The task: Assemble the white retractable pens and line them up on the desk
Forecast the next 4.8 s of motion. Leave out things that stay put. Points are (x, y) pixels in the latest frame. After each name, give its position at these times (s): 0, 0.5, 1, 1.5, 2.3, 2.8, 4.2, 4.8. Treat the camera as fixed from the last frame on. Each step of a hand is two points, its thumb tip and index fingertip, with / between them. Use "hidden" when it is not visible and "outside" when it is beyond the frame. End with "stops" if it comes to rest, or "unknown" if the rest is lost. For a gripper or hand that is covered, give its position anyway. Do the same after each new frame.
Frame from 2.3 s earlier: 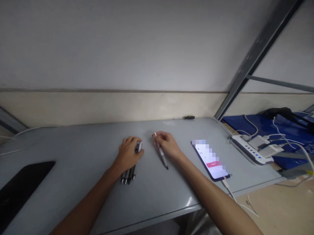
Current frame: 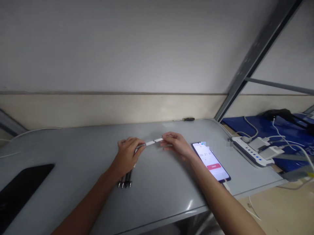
white retractable pen with grey grip: (150, 143) (149, 143) (146, 145) (149, 144) (148, 147) (149, 148) (169, 138) (155, 142)
left hand: (144, 146)/(145, 147) (142, 145)/(145, 147) (137, 145)/(139, 151) (144, 146)/(144, 149) (145, 147)/(145, 150) (147, 149)/(146, 152) (143, 143)/(147, 141) (144, 146)/(149, 144)
right hand: (162, 136)/(162, 138) (159, 140)/(162, 152) (157, 143)/(157, 148) (158, 143)/(158, 142) (156, 147)/(154, 149) (158, 149)/(155, 148) (168, 133)/(169, 132) (161, 143)/(157, 141)

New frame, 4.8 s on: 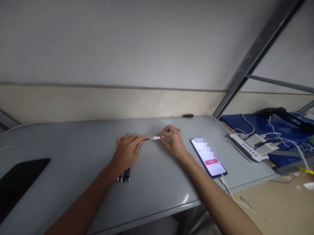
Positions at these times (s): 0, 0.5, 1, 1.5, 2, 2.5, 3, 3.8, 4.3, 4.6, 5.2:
white retractable pen with grey grip: (154, 138) (151, 141) (149, 144) (150, 143) (150, 140) (149, 138) (149, 139) (148, 141) (170, 140) stops
left hand: (143, 142)/(148, 140) (143, 143)/(145, 144) (146, 146)/(146, 148) (146, 144)/(147, 146) (143, 142)/(146, 142) (141, 141)/(143, 141) (142, 142)/(143, 142) (142, 142)/(142, 145) (142, 142)/(143, 143) (137, 142)/(137, 144) (134, 143)/(135, 143)
right hand: (159, 139)/(156, 138) (158, 142)/(153, 140) (154, 146)/(152, 143) (154, 145)/(153, 140) (158, 141)/(158, 141) (158, 140)/(159, 137) (158, 138)/(159, 141) (157, 139)/(159, 147) (170, 126)/(170, 123) stops

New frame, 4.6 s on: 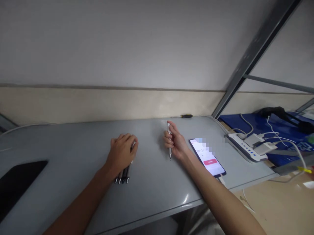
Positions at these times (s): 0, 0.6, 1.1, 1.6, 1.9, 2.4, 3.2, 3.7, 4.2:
white retractable pen with grey grip: (170, 140) (168, 142) (167, 143) (167, 143) (168, 143) (168, 143) (177, 153) (177, 153) hidden
left hand: (136, 143)/(136, 145) (133, 144)/(134, 144) (133, 144)/(133, 145) (134, 146)/(135, 146) (135, 147)/(136, 147) (135, 147)/(137, 147) (135, 148)/(136, 147) (135, 149)/(136, 149) (136, 152)/(139, 149)
right hand: (168, 127)/(168, 123) (167, 127)/(167, 124) (166, 128)/(166, 125) (167, 127)/(166, 124) (167, 128)/(166, 125) (165, 129)/(165, 130) (174, 147)/(173, 146) (174, 148)/(174, 144) (158, 140)/(156, 137)

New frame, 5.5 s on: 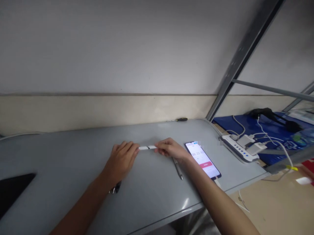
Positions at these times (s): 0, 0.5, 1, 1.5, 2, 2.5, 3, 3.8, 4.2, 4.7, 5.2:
white retractable pen with grey grip: (144, 148) (142, 149) (141, 148) (146, 150) (145, 148) (144, 149) (145, 149) (147, 149) (162, 135) (150, 145) (146, 147)
left hand: (138, 150)/(140, 152) (129, 153)/(134, 157) (137, 149)/(136, 156) (140, 152)/(140, 154) (138, 150)/(139, 155) (140, 151)/(140, 154) (140, 152)/(141, 154) (140, 152)/(143, 153) (135, 149)/(140, 146) (136, 150)/(142, 148) (137, 150)/(141, 150)
right hand: (155, 145)/(156, 153) (152, 147)/(157, 155) (154, 145)/(153, 151) (155, 144)/(158, 150) (155, 148)/(155, 147) (154, 150)/(154, 149) (155, 150)/(155, 149) (156, 149)/(155, 148) (163, 142)/(161, 137) (162, 144)/(156, 143) (156, 147)/(152, 146)

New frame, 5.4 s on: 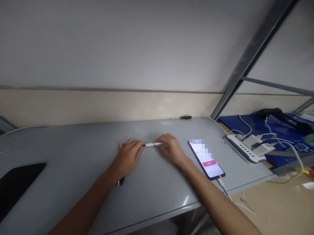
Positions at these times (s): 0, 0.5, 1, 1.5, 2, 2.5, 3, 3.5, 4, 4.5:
white retractable pen with grey grip: (149, 145) (149, 146) (148, 145) (147, 145) (147, 145) (147, 144) (146, 147) (163, 145) (172, 144) (172, 144)
left hand: (143, 147)/(145, 149) (144, 148)/(146, 149) (143, 147)/(144, 149) (143, 147)/(145, 149) (143, 147)/(145, 147) (143, 147)/(145, 148) (140, 146)/(139, 153) (145, 149)/(145, 149) (136, 146)/(136, 148) (133, 147)/(133, 142)
right hand: (158, 145)/(154, 145) (156, 144)/(157, 151) (158, 141)/(161, 147) (156, 145)/(157, 146) (156, 146)/(157, 146) (157, 145)/(159, 144) (156, 147)/(159, 154) (164, 134)/(164, 139) (169, 131)/(169, 126) (169, 130)/(169, 126)

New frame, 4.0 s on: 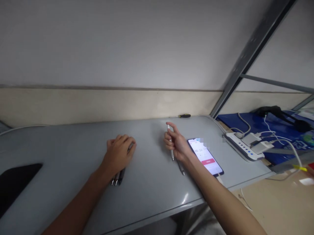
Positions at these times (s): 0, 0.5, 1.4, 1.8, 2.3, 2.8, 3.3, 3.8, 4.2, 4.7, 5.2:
white retractable pen with grey grip: (171, 143) (171, 143) (172, 141) (171, 149) (175, 158) (176, 161) stops
black retractable pen: (123, 171) (123, 171) (123, 171) (123, 171) (123, 171) (123, 171) (122, 176) (145, 153) (148, 146) (149, 143) (149, 143)
left hand: (135, 145)/(134, 147) (131, 146)/(131, 141) (129, 147)/(131, 144) (130, 147)/(131, 143) (131, 147)/(131, 146) (130, 147)/(131, 148) (131, 151)/(132, 151) (146, 151)/(146, 151) (147, 150)/(147, 148) (142, 146)/(144, 146) (141, 146)/(142, 150)
right hand: (167, 129)/(167, 124) (168, 129)/(168, 125) (169, 128)/(168, 124) (165, 134)/(166, 138) (169, 145)/(168, 139) (170, 145)/(167, 138) (170, 132)/(170, 130) (155, 149)/(151, 143) (161, 137)/(159, 136) (157, 140)/(160, 148) (157, 140)/(159, 149)

